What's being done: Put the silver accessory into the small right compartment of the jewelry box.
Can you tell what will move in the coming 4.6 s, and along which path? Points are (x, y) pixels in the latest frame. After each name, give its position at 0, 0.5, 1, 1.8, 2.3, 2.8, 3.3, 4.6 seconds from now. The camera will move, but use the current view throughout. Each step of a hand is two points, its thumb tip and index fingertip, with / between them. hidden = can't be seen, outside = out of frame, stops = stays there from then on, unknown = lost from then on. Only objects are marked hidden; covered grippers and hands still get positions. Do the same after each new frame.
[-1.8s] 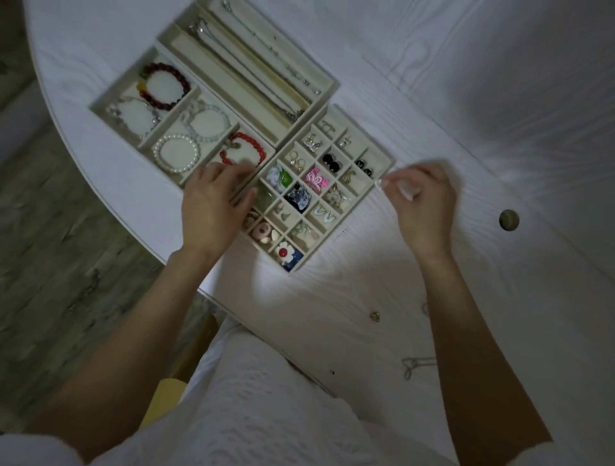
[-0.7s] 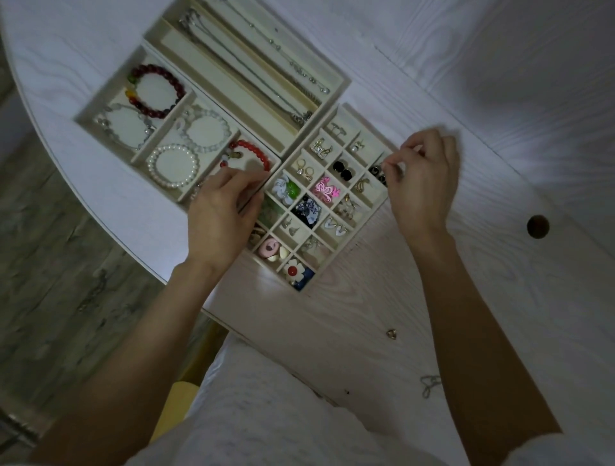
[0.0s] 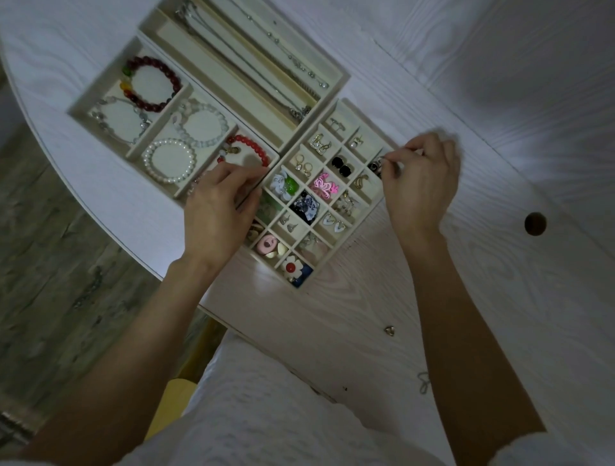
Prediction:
silver earring: (389, 330) (389, 330) (389, 330) (387, 319) (390, 246) (393, 164) (389, 167) (385, 168)
left hand: (259, 187)/(262, 167) (261, 188)/(263, 168) (323, 259)/(331, 234) (326, 257)/(336, 237) stops
right hand: (391, 157)/(390, 158) (388, 157)/(390, 156) (450, 334)/(456, 318) (389, 323)/(387, 313) (400, 283)/(391, 272) (398, 165)/(396, 162) (408, 162)/(401, 157) (392, 157)/(392, 161)

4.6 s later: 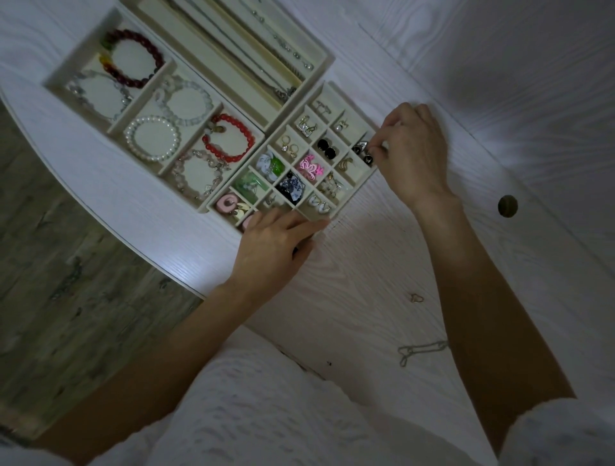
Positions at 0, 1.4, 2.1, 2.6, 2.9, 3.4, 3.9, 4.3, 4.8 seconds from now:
pale gold loop earring: (416, 297) (416, 297) (416, 297) (416, 297) (416, 297) (415, 296) (390, 237) (366, 179) (355, 171)
right hand: (375, 139)/(375, 143) (391, 139)/(384, 141) (376, 144)/(377, 143) (391, 150)/(386, 146) (401, 148)/(393, 145) (411, 300)/(416, 287) (382, 261)/(378, 263) (370, 179)/(365, 178) (380, 172)/(363, 169)

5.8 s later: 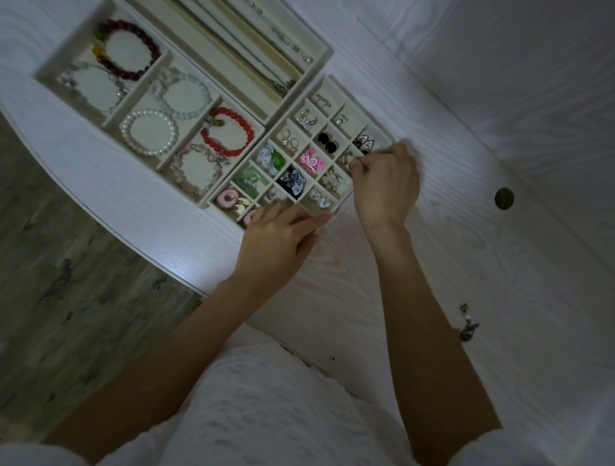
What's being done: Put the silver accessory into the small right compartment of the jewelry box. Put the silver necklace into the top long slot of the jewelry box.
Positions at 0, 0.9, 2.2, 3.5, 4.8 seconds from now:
thin silver chain necklace: (419, 344) (419, 344) (419, 344) (468, 335) (470, 327)
left hand: (312, 231)/(324, 214) (311, 232)/(323, 214) (308, 230)/(320, 213) (410, 320)/(404, 314) (457, 288)/(484, 281)
right hand: (362, 152)/(360, 156) (368, 154)/(369, 160) (428, 339)/(458, 325) (485, 328)/(482, 322) (516, 311)/(504, 319)

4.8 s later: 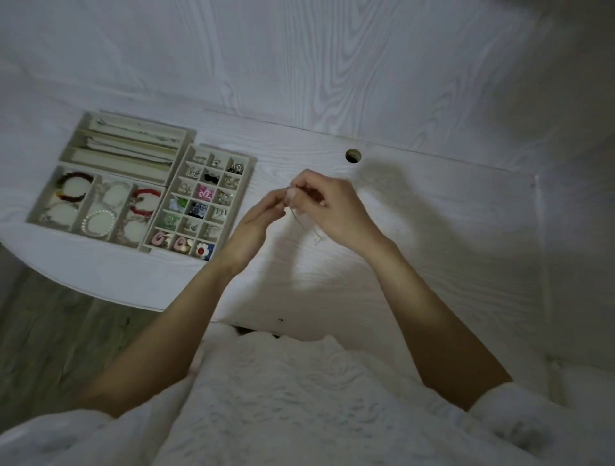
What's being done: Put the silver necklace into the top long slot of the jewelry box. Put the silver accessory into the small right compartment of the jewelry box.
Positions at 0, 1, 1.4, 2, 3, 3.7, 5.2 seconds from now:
thin silver chain necklace: (304, 224) (119, 163) (126, 172) (132, 174) (129, 169) stops
dark silver ornament: (375, 251) (375, 251) (375, 251) (375, 251) (375, 251) (380, 257) (217, 164)
left hand: (284, 206)/(301, 194) (67, 160)/(66, 157) (75, 163)/(74, 157) (74, 162)/(69, 162) (204, 195)/(220, 198) (360, 238)/(364, 235) (164, 202)/(159, 196)
right hand: (289, 191)/(290, 199) (159, 160)/(157, 162) (161, 178)/(166, 174) (174, 188)/(170, 183) (250, 247)/(246, 246) (382, 269)/(389, 261) (217, 159)/(216, 160)

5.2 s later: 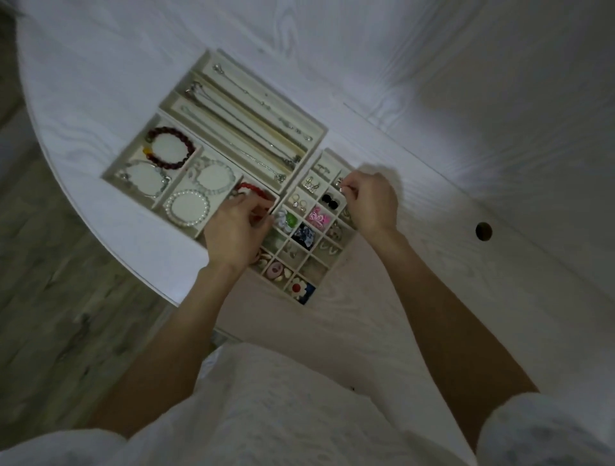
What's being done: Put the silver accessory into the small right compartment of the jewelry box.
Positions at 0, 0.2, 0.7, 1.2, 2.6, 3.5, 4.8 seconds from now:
right hand: (346, 182)/(341, 180) (355, 185)/(354, 187) (354, 183)/(356, 186) (356, 193)/(357, 195) (362, 191)/(359, 189) (357, 181)/(356, 175) (359, 193)/(358, 191)

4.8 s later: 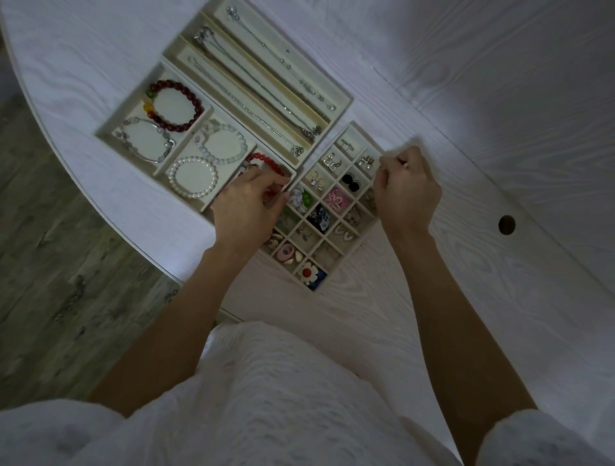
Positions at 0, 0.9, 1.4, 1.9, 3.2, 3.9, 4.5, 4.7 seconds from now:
right hand: (382, 174)/(382, 172) (370, 157)/(378, 162) (390, 161)/(382, 164) (397, 157)/(390, 170) (389, 163)/(380, 166) (380, 162)/(385, 173) (384, 165)/(380, 166) (385, 164)/(379, 165)

